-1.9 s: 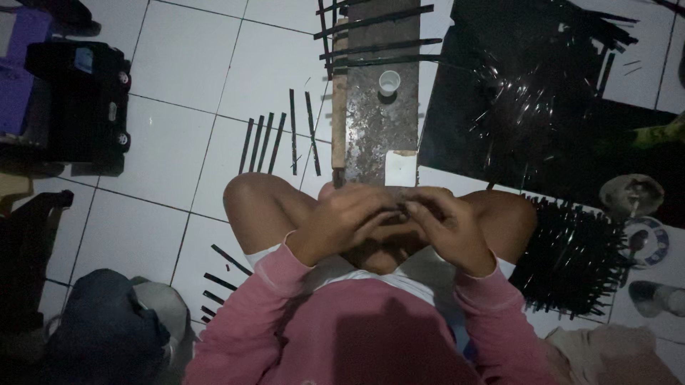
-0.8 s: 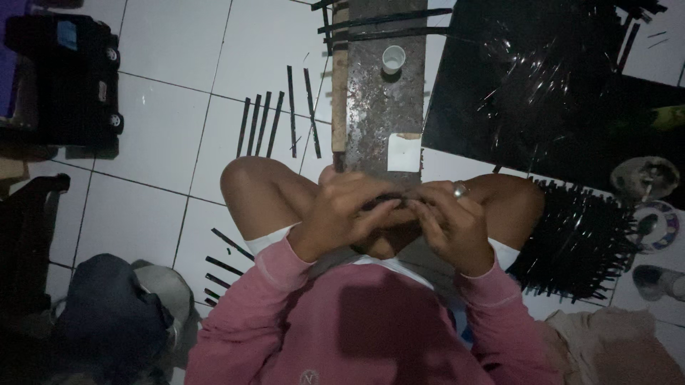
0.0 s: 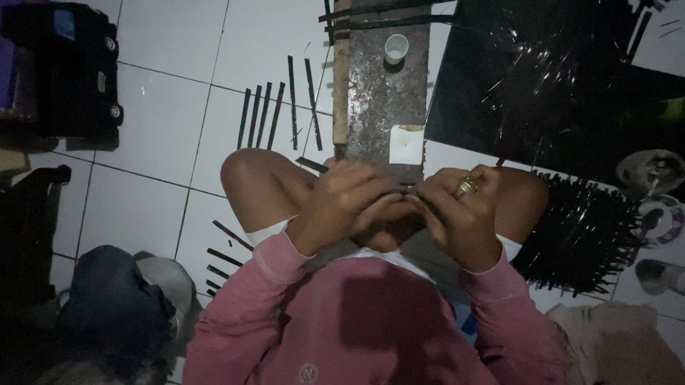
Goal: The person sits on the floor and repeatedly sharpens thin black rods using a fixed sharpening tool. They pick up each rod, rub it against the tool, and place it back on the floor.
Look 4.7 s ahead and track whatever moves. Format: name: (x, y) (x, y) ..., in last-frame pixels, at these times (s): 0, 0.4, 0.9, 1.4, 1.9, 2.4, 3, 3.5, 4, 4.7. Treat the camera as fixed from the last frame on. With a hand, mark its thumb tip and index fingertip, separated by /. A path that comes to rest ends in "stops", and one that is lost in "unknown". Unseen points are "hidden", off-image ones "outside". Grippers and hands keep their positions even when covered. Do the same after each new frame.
thin black rod: (387, 186) (394, 188) (400, 190) (404, 190) (404, 189) (407, 191) (410, 193) (398, 211) (360, 164) (283, 128)
left hand: (395, 199)/(397, 189) (388, 196)/(386, 182) (387, 197)/(388, 182) (387, 198)/(390, 183) (390, 195)/(390, 181) (393, 200)/(394, 184) (390, 197)/(391, 186) (388, 156)/(406, 147) (332, 108)/(351, 116) (218, 57)/(233, 60)
right hand: (412, 196)/(415, 192) (416, 195)/(421, 184) (416, 195)/(420, 190) (417, 192)/(421, 191) (420, 200)/(424, 185) (419, 196)/(415, 185) (414, 201)/(417, 183) (392, 172)/(385, 171) (371, 183)/(373, 186) (408, 260)/(417, 247)

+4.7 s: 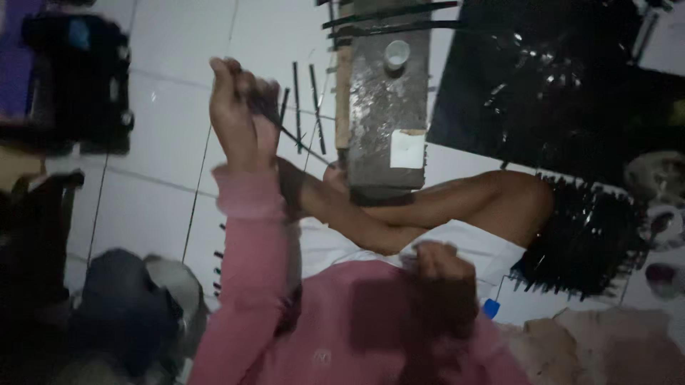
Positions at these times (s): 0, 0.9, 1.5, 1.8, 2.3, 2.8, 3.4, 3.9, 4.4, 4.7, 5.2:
thin black rod: (335, 26) (335, 26) (335, 26) (335, 26) (337, 9) (280, 26) (393, 172) (404, 158) (389, 177) (394, 181) (398, 177)
left hand: (224, 65)/(239, 68) (281, 149)/(288, 121) (295, 69)/(299, 63) (330, 34)/(327, 29) (332, 14)/(328, 11) (276, 13)/(271, 8) (341, 186)/(356, 177) (399, 171)/(403, 146) (385, 185)/(394, 168) (388, 187)/(395, 173) (380, 182)/(382, 165)
right hand: (411, 263)/(419, 250) (583, 257)/(590, 248) (493, 221)/(498, 209) (420, 190)/(413, 172) (407, 176)/(403, 155) (399, 164)/(395, 145) (441, 128)/(438, 126) (415, 153)/(414, 143) (410, 188)/(411, 167) (413, 185)/(413, 174) (429, 182)/(430, 173)

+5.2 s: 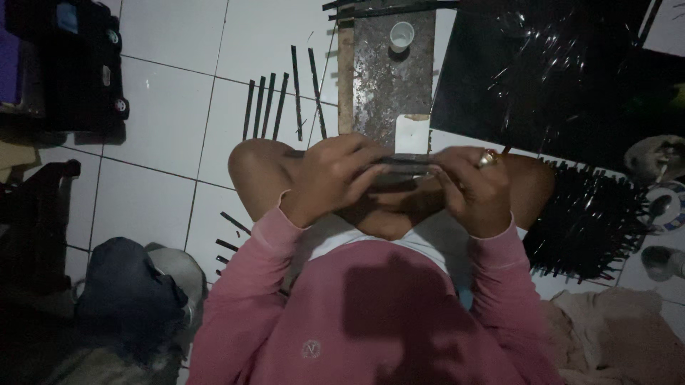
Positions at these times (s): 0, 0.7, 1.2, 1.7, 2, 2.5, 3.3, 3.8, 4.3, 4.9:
thin black rod: (400, 164) (403, 168) (405, 170) (409, 174) (419, 177) (422, 181) (390, 168) (351, 142) (296, 100) (383, 164)
left hand: (385, 168)/(387, 152) (391, 173)/(396, 159) (394, 174)/(397, 160) (397, 180)/(400, 164) (397, 182)/(402, 165) (401, 186)/(406, 171) (379, 121)/(404, 129) (296, 68)/(321, 76) (204, 46)/(243, 52) (346, 127)/(352, 109)
right hand: (433, 169)/(434, 158) (419, 172)/(416, 160) (421, 175)/(424, 163) (421, 183)/(426, 168) (423, 183)/(426, 169) (422, 185)/(426, 173) (389, 142)/(386, 141) (385, 192)/(384, 193) (424, 228)/(424, 225) (429, 197)/(429, 190)

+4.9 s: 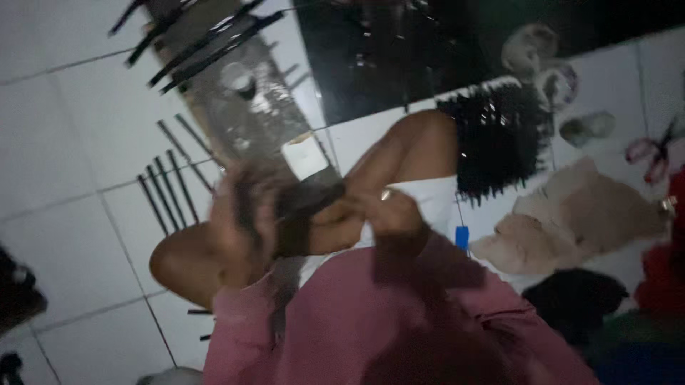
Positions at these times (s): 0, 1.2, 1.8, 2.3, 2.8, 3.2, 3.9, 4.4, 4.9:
thin black rod: hidden (164, 35) (171, 29) (39, 63) (308, 181) (324, 191) (324, 201) stops
left hand: (244, 186)/(242, 165) (153, 62)/(149, 54) (181, 42)/(174, 33) (71, 76)/(53, 64) (291, 199)/(288, 178) (326, 202)/(318, 177) (331, 212)/(325, 198) (342, 212)/(333, 204) (328, 217)/(319, 202)
right hand: (365, 192)/(362, 186) (455, 146)/(454, 134) unknown

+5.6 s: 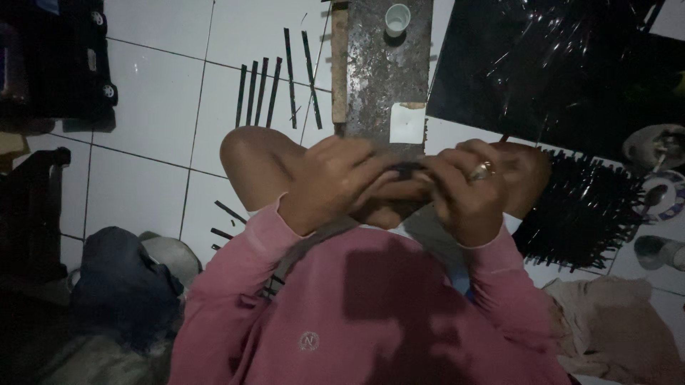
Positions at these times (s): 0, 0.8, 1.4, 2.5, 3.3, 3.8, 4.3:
thin black rod: (402, 168) (408, 170) (414, 168) (412, 179) (408, 179) (371, 170) hidden
left hand: (392, 176)/(394, 158) (395, 181)/(395, 164) (398, 182)/(400, 165) (391, 181)/(397, 171) (387, 185)/(394, 176) (365, 140)/(385, 143) (131, 50)/(156, 50)
right hand: (425, 171)/(426, 163) (420, 173)/(427, 165) (422, 176)/(425, 162) (411, 186)/(414, 171) (410, 188)/(410, 173) (376, 160)/(371, 154) (382, 200)/(378, 200)

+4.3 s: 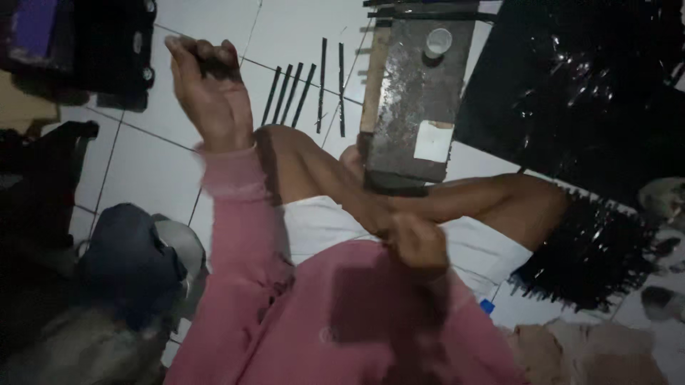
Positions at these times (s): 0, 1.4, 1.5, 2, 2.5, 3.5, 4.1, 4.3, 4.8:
thin black rod: (271, 95) (271, 95) (271, 95) (271, 95) (271, 95) (271, 95) (279, 97) (257, 72) (388, 151)
left hand: (183, 36)/(205, 40) (339, 110)/(352, 104) (338, 109)/(360, 115) (351, 133)/(356, 109) (335, 131)/(342, 129) (257, 93)/(256, 88) (278, 99)/(279, 102) (262, 70)/(263, 70) (369, 160)/(381, 145)
right hand: (395, 214)/(391, 213) (395, 239)/(415, 216) (393, 236)/(418, 205) (557, 252)/(555, 237) (603, 226)/(614, 222) outside (579, 181)/(590, 182) (564, 168)/(574, 169) (433, 153)/(436, 135)

